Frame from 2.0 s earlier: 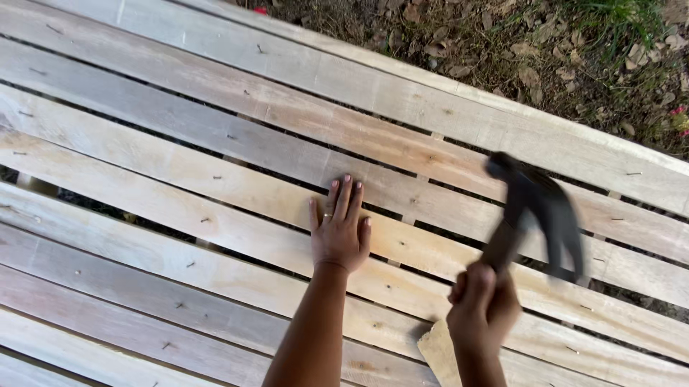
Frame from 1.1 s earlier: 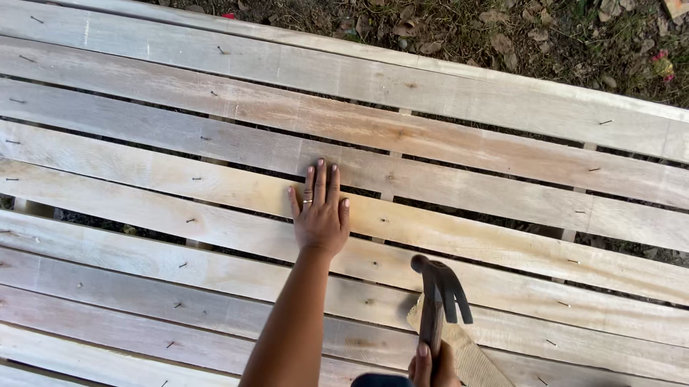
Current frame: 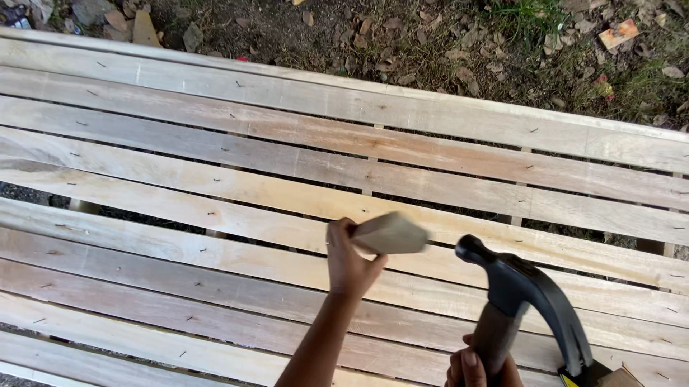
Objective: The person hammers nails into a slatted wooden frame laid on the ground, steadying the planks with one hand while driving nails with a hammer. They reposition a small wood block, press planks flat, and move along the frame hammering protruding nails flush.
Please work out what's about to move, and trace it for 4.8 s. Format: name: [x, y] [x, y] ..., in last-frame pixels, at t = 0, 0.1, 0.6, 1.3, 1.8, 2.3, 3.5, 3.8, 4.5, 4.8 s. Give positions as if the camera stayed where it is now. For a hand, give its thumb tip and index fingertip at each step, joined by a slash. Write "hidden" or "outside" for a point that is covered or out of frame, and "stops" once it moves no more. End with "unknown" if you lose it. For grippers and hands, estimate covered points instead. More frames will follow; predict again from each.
claw hammer with wooden handle: [510, 309] [492, 300] [468, 282] [463, 268] [370, 288] [363, 285] [419, 285] [429, 262] [393, 265] [392, 265]
wedge-tipped wood block: [383, 234] [330, 225] [330, 205] [340, 193] [337, 225] [347, 237] [345, 256] [338, 259] [332, 260] [331, 264]
left hand: [383, 252]/[353, 220] [364, 236]/[331, 213] [351, 218]/[330, 204] [368, 214]/[340, 195] [345, 217]/[337, 210] [327, 235]/[334, 218] [339, 228]/[348, 235] [333, 235]/[336, 244] [328, 241]/[329, 254] [330, 246]/[331, 258]
right hand: [468, 344]/[470, 337] [458, 343]/[461, 335] [438, 325]/[437, 317] [433, 319]/[432, 306] [372, 329]/[388, 306] [364, 329]/[378, 315] [408, 320]/[407, 329] [410, 291]/[413, 298] [383, 292]/[391, 309] [382, 288]/[390, 304]

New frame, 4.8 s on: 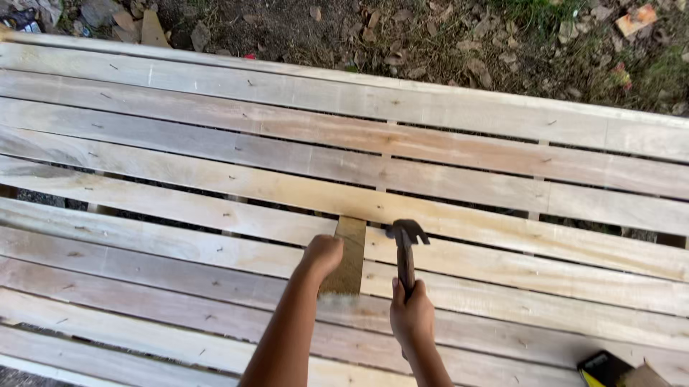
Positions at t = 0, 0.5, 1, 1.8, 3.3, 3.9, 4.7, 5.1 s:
claw hammer with wooden handle: [405, 260] [430, 249] [400, 235] [428, 276] [400, 306] [361, 304] [476, 277] [407, 246]
wedge-tipped wood block: [346, 260] [353, 261] [359, 254] [307, 268] [321, 247] stops
left hand: [342, 243]/[342, 254] [344, 240]/[346, 248] [348, 231]/[346, 240] [312, 250]/[314, 243] [322, 236]/[330, 244] [320, 228]/[323, 241] [323, 235]/[321, 246] [320, 232]/[317, 243]
right hand: [395, 284]/[403, 299] [406, 257]/[413, 261] [399, 254]/[410, 261] [421, 296]/[423, 314] [400, 352]/[405, 329] [361, 354]/[371, 333] [439, 319]/[435, 317] [395, 270]/[401, 271]

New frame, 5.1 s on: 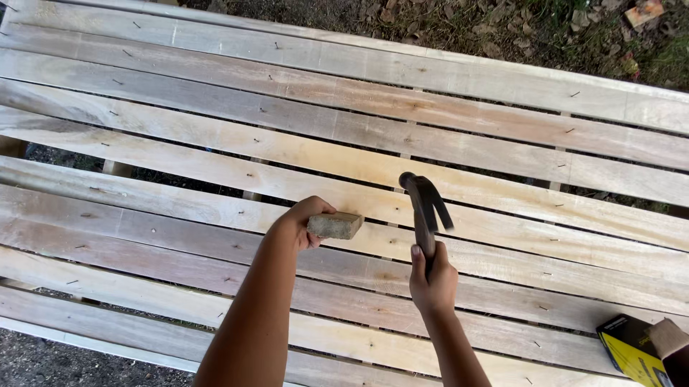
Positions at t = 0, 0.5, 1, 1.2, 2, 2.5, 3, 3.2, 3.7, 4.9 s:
claw hammer with wooden handle: [425, 220] [441, 253] [423, 271] [406, 268] [426, 257] [440, 251] [368, 327] [354, 316] [351, 312] [433, 301]
wedge-tipped wood block: [335, 226] [338, 229] [290, 246] [291, 250] [346, 230] [350, 233] [333, 254] [338, 254] [337, 251] [337, 258]
left hand: [336, 208]/[334, 219] [337, 209]/[335, 218] [292, 228]/[307, 232] [290, 232]/[307, 236] [337, 215]/[336, 233] [342, 219]/[341, 235] [327, 237]/[337, 242] [327, 238]/[337, 242] [324, 232]/[333, 235] [329, 237]/[338, 251]
right hand: [414, 243]/[418, 247] [430, 260]/[429, 277] [412, 297]/[416, 296] [401, 287]/[413, 287] [421, 285]/[416, 296] [430, 294]/[426, 300] [375, 352]/[384, 327] [362, 366]/[375, 343] [358, 357]/[370, 346] [425, 329]/[424, 343]

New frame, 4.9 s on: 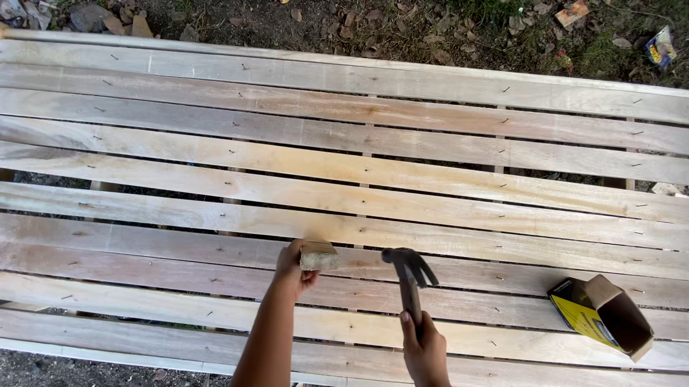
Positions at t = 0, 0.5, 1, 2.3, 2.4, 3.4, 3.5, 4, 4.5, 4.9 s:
claw hammer with wooden handle: [409, 286] [376, 256] [419, 291] [398, 289] [397, 291] [364, 363] outside outside [345, 354] [358, 344]
wedge-tipped wood block: [318, 255] [324, 251] [318, 259] [325, 266] [302, 271] [316, 293] [320, 294] [325, 294] [329, 290] [330, 285]
left hand: [308, 235]/[318, 248] [308, 230]/[336, 234] [307, 232]/[331, 240] [306, 248]/[329, 254] [286, 253]/[308, 254] [308, 268]/[333, 272] [311, 273]/[337, 275] [312, 269]/[341, 273] [313, 269]/[346, 269] [314, 267]/[348, 265]
right hand: [403, 311]/[404, 325] [371, 273]/[383, 279] [411, 304]/[409, 317] [393, 312]/[404, 327] [391, 312]/[403, 326] outside/[389, 378] outside outside outside/[389, 385] [390, 382]/[395, 366]

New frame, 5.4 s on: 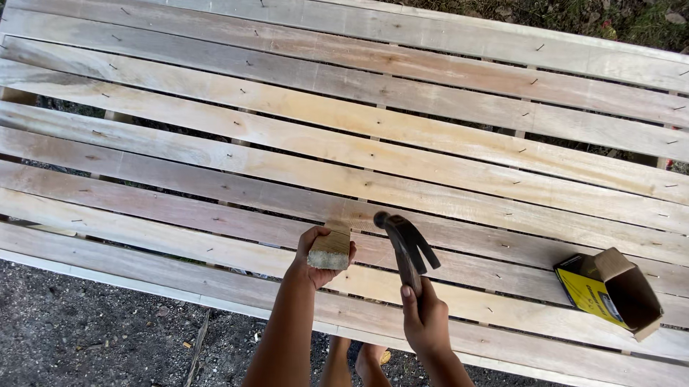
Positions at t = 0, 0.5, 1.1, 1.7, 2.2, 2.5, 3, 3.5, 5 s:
claw hammer with wooden handle: [407, 256] [394, 258] [402, 277] [380, 300] [359, 330] [369, 307] [448, 184] [435, 195] [426, 205]
wedge-tipped wood block: [331, 246] [330, 248] [272, 203] [274, 291] [276, 313] [280, 298] [289, 225] [323, 214] [346, 217]
left hand: [331, 224]/[352, 231] [326, 224]/[353, 233] [252, 183]/[278, 182] [280, 303]/[262, 273] [280, 321]/[276, 303] [292, 314]/[269, 287] [307, 243]/[278, 216] [329, 233]/[317, 196] [355, 234]/[341, 194]
right hand: [405, 286]/[406, 290] [388, 263]/[385, 279] [391, 298]/[391, 308] [368, 316]/[382, 309] [352, 352]/[366, 352] [359, 323]/[369, 331] [446, 214]/[466, 192] [425, 254]/[448, 205] [433, 267]/[443, 220]

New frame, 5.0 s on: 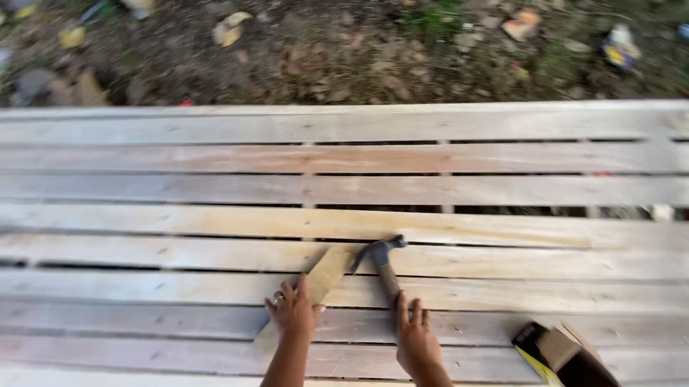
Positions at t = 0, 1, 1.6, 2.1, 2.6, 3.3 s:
claw hammer with wooden handle: [385, 271] [353, 269] [155, 277] [179, 278] [184, 297] [186, 292]
wedge-tipped wood block: [309, 295] [200, 324] outside [66, 368] [42, 339] [92, 264]
left hand: [320, 313]/[298, 273] [206, 358]/[169, 352] outside outside [34, 375]/[20, 371] [46, 359]/[41, 338]
right hand: [403, 338]/[404, 285] [347, 305]/[354, 302] [166, 298]/[172, 272] [189, 294]/[189, 272] [188, 316]/[191, 285] [180, 312]/[192, 305]

